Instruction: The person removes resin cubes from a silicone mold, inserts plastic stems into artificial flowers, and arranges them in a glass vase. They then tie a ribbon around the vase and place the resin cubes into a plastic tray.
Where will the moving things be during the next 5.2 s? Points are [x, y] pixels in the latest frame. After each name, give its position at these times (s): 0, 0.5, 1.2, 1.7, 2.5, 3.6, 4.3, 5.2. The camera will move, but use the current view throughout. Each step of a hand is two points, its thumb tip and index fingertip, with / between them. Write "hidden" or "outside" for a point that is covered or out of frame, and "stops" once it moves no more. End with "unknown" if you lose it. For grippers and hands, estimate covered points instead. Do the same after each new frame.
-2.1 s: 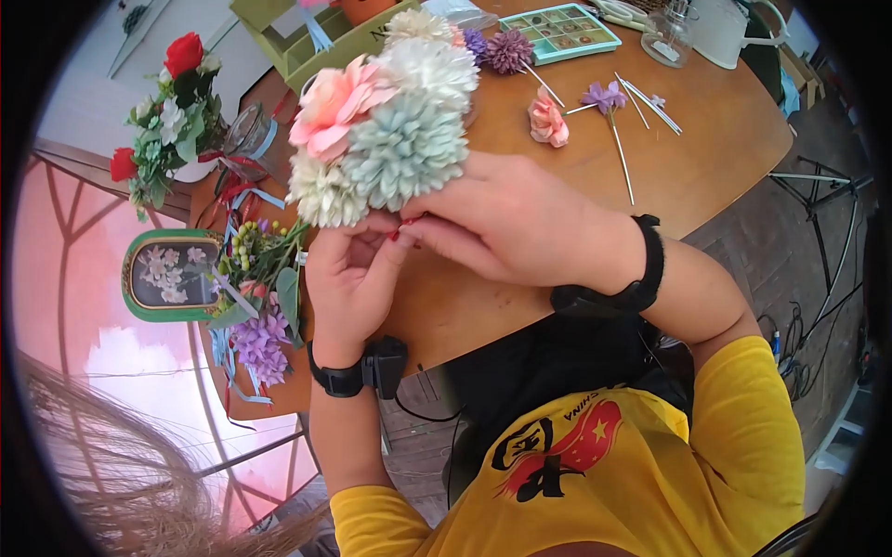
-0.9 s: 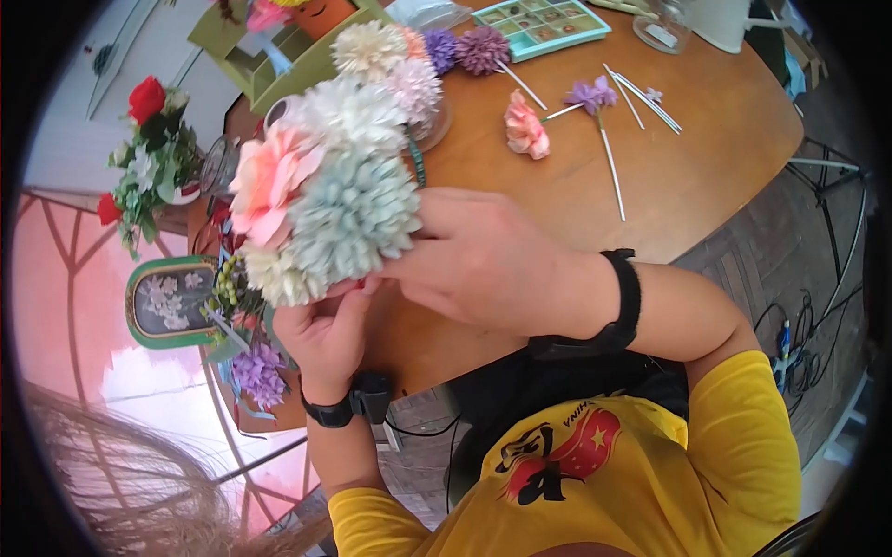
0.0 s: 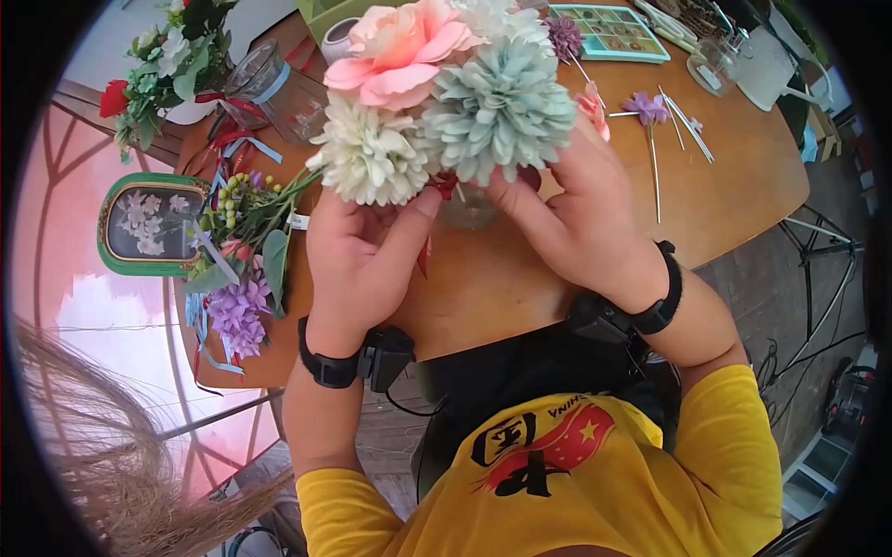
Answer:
glass vase with pastel bouquet: [457, 153] [453, 163] [442, 163] [435, 159] [457, 162] [474, 147] [444, 145] [433, 81]
red ribbon: [442, 185] [439, 194] [409, 184] [408, 176] hidden [520, 172] [495, 164] [432, 93]
mauve pompom flower: [563, 39] [563, 39] [563, 39] [563, 39] [563, 39] [563, 39] outside outside
violet pompom flower: [530, 24] [530, 24] [530, 24] [530, 24] [530, 24] [530, 24] [549, 11] outside
left hand: [425, 202]/[409, 155] [424, 218]/[412, 165] [412, 192]/[397, 146] [398, 180]/[387, 131] [422, 206]/[406, 138] [476, 222]/[458, 177] [459, 212]/[434, 172] [455, 134]/[420, 104]
right hand: [490, 176]/[484, 148] [478, 210]/[474, 175] [506, 185]/[516, 163] [517, 181]/[528, 171] [589, 144]/[595, 142] [541, 30]/[541, 30] [566, 28]/[557, 10] [635, 11]/[622, 0]

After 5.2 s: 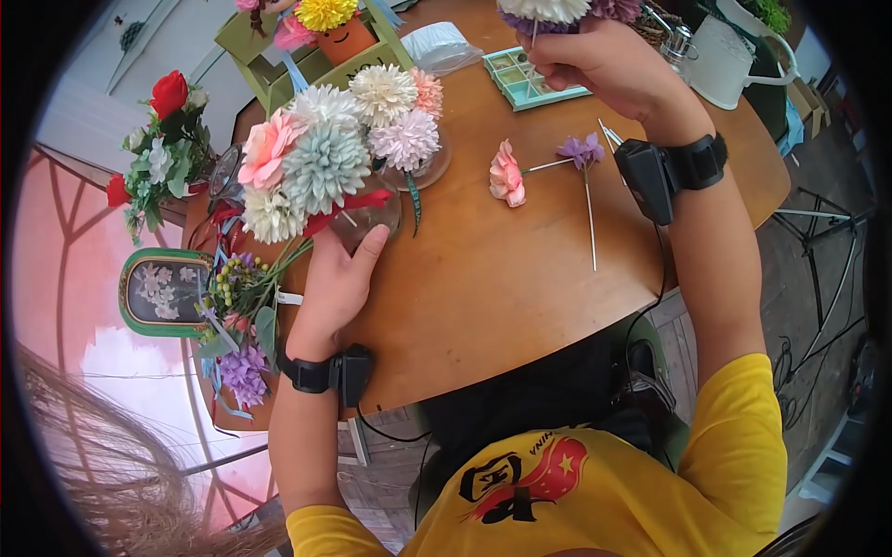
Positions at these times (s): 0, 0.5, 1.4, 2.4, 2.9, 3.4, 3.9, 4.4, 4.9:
glass vase with pastel bouquet: [343, 195] [377, 155] [367, 134] [371, 109] stops
red ribbon: [343, 206] [375, 166] [365, 143] [366, 118] [373, 115] stops
pink ribbed ceramic vase: [299, 153] [299, 153] [299, 153] [299, 153] [299, 153] [299, 153] [299, 153] [309, 157] [331, 197]
mauve pompom flower: [615, 8] [612, 17] [577, 34] [527, 114] [514, 129] [496, 142] [496, 149] [501, 165] [505, 151]
white pompom flower: [544, 8] [568, 21] [530, 56] [533, 177] [542, 189] [534, 209] [524, 218] [534, 233] [528, 224]
violet pompom flower: [537, 25] [549, 55] [555, 82] [557, 153] [546, 156] [522, 172] [515, 183] [524, 197] [526, 185]
pink rose: [506, 174] [506, 174] [506, 174] [506, 174] [495, 192] [478, 201] [465, 207] [477, 222] [473, 209]
left hand: [381, 225]/[358, 196] [416, 191]/[371, 150] [407, 164]/[365, 142] [400, 161]/[377, 154] [389, 245]/[391, 228] [229, 195]/[190, 194] [257, 201]/[217, 192] [327, 154]/[286, 139] [352, 203]/[310, 174]
right hand: [537, 56]/[527, 46] [545, 77]/[553, 79] [540, 102]/[556, 96] [554, 169]/[540, 140] [540, 160]/[527, 148] [517, 179]/[499, 170] [498, 179]/[487, 169] [504, 190]/[495, 171] [506, 185]/[491, 168]

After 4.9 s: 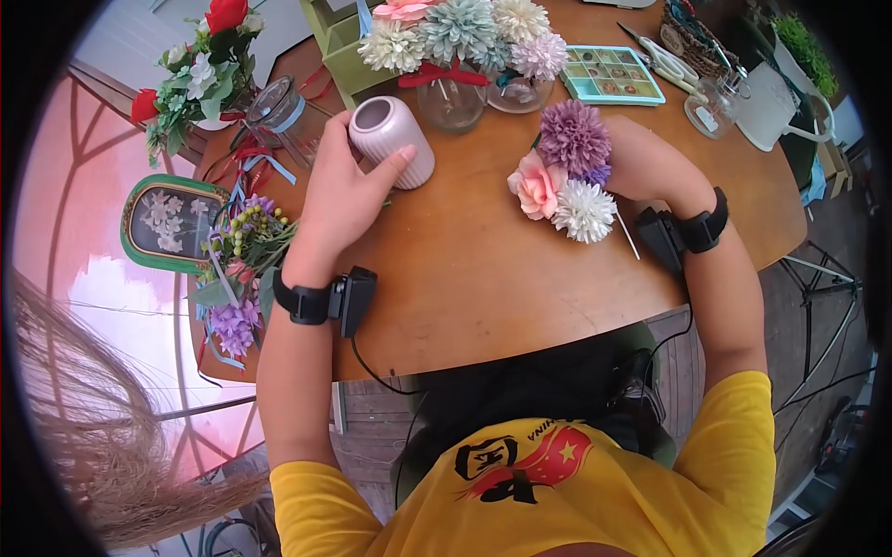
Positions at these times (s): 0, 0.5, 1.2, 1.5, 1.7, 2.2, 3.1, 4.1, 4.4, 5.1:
pink ribbed ceramic vase: [392, 142] [442, 195] [448, 208] [448, 209] [448, 209] [447, 209] [420, 226] [384, 276] [398, 272] [398, 272]
mauve pompom flower: [573, 136] [616, 67] [587, 111] [558, 116] [558, 116] [562, 118] [443, 65] [417, 199] [407, 187] [396, 180]
white pompom flower: [583, 210] [591, 143] [581, 181] [583, 182] [583, 182] [583, 182] [583, 182] [583, 182] [582, 183] [505, 83]
violet pompom flower: [596, 171] [601, 105] [610, 145] [607, 139] [609, 153] stops
pink rose: [537, 184] [505, 200] stops
left hand: [409, 154]/[366, 117] [455, 234]/[428, 155] [465, 261]/[458, 168] [464, 260]/[458, 167] [464, 259]/[458, 168] [466, 261]/[459, 168] [451, 266]/[443, 162] [419, 227]/[401, 167] [405, 213]/[386, 157] [394, 206]/[370, 157]
right hand: [566, 170]/[552, 150] [581, 135]/[573, 100] [606, 178]/[600, 132] [618, 162]/[612, 120] [613, 126]/[611, 105] [598, 134]/[591, 108] [465, 127]/outside [556, 191]/[541, 134] [590, 200]/[573, 159] [524, 98]/[512, 58]

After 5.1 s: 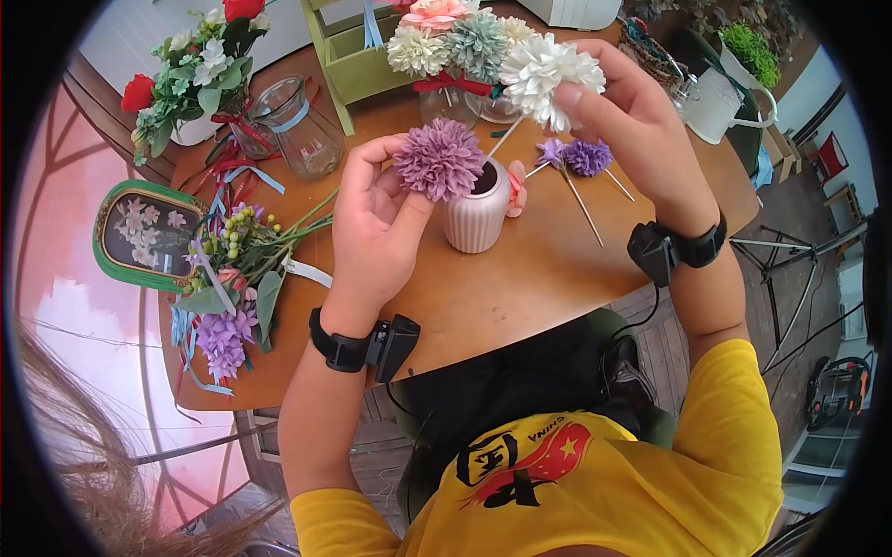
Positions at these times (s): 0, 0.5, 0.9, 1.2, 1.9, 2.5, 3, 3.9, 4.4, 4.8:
mauve pompom flower: [439, 160] [442, 172] [442, 171] [443, 171] [456, 188] stops
white pompom flower: [549, 81] [507, 159] [515, 161] stops
violet pompom flower: [587, 156] [587, 156] [587, 156] [588, 151] [489, 34] [462, 121] stops
pink rose: [516, 188] [516, 188] [516, 188] [516, 188] hidden hidden [510, 209] [575, 30] [468, 137] [473, 130]
left hand: [432, 187]/[410, 141] [454, 208]/[400, 135] [462, 219]/[410, 112] [463, 217]/[429, 124] [466, 219]/[444, 151] [462, 221]/[443, 127] [475, 232]/[441, 125] [441, 195]/[412, 115] [446, 203]/[410, 112] [447, 205]/[408, 112]
right hand: [560, 94]/[543, 66] [533, 182]/[508, 116] [599, 155]/[596, 124] [590, 158]/[586, 130] [474, 61]/[470, 16] [505, 73]/[484, 71] [514, 204]/[496, 174] [518, 37]/outside [471, 173]/[446, 97] [567, 143]/[569, 120]

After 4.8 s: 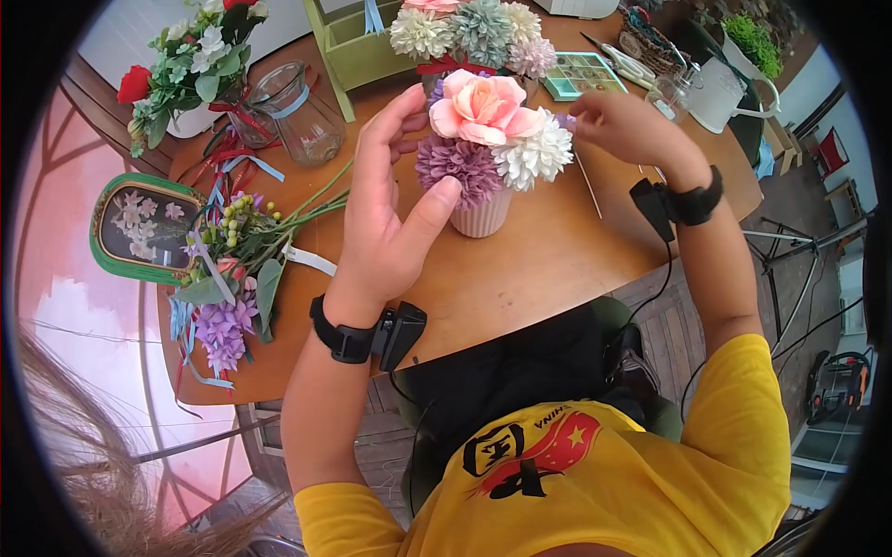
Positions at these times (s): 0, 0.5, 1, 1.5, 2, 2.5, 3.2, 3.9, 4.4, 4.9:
pink ribbed ceramic vase: [481, 213] [481, 213] [481, 213] [481, 213] [481, 213] [481, 213] [463, 195] [461, 169] [468, 164] [469, 170]
mauve pompom flower: [459, 168] [459, 168] [459, 168] [459, 168] [459, 168] [459, 168] [433, 162] [436, 117] [452, 116] [448, 118]
white pompom flower: [534, 152] [534, 152] [534, 152] [534, 152] [534, 152] [524, 148] [514, 145] [511, 125] [521, 107] [520, 109]
violet pompom flower: [438, 92] [438, 92] hidden hidden hidden hidden [483, 83] hidden hidden hidden
pink rose: [482, 109] [482, 109] [486, 97] [480, 91] [465, 101] [464, 99] [440, 96] [461, 67] [464, 53] [461, 59]
small lilac flower on white stem: [567, 123] [610, 60] [727, 40] [652, 40] [536, 100] [508, 124] [489, 123] [490, 103] [506, 74] [507, 73]
left hand: [455, 183]/[414, 90] [443, 180]/[407, 90] [484, 235]/[480, 126] [472, 229]/[463, 117] [456, 219]/[453, 130] [465, 210]/[422, 91] [481, 224]/[458, 153] [464, 202]/[440, 149] [167, 246]/[172, 240] [243, 166]/[238, 162]
right hand: [572, 128]/[573, 104] [596, 90]/[599, 46] [667, 56]/outside [579, 74]/outside [539, 144]/[506, 67] [529, 172]/[514, 109] [490, 205]/[483, 162] [477, 202]/[461, 143] [487, 195]/[471, 157] [508, 173]/[500, 169]

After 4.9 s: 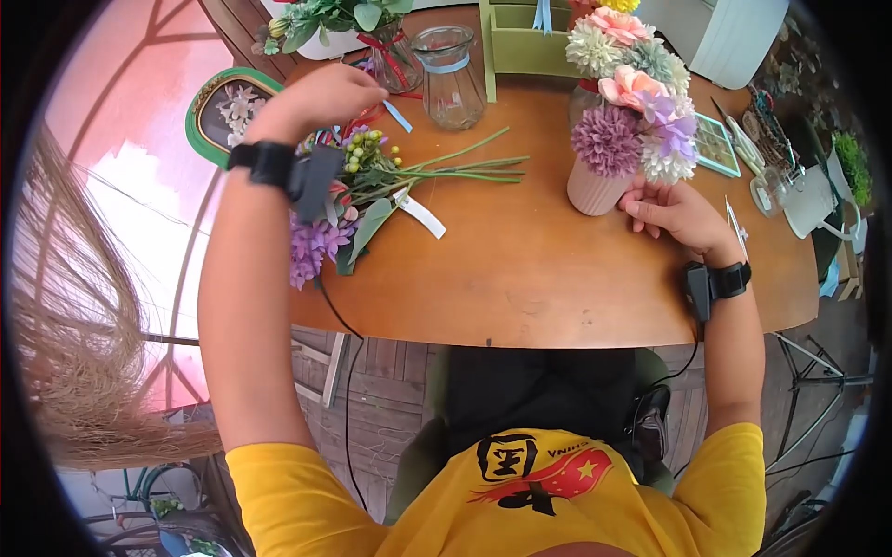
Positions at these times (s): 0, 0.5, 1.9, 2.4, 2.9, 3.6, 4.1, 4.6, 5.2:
light blue ribbon: [389, 107] hidden [734, 99] [638, 70] [625, 83] [521, 158] [522, 163] [540, 225] [567, 236]
left hand: [385, 103]/[375, 98] [413, 123]/[391, 127] [804, 117]/[793, 49] [597, 28]/[570, 23] [571, 84]/[563, 91] [570, 156]/[566, 147] [535, 157]/[536, 152] [569, 196]/[571, 184] [586, 204]/[587, 208]
right hand: [628, 207]/[620, 199] [631, 206]/[620, 199] [714, 253]/[711, 166] [752, 124]/[741, 110] [690, 125]/[684, 124] [648, 189]/[648, 188] [673, 188]/[675, 189] [648, 241]/[649, 229] [630, 235]/[611, 217]

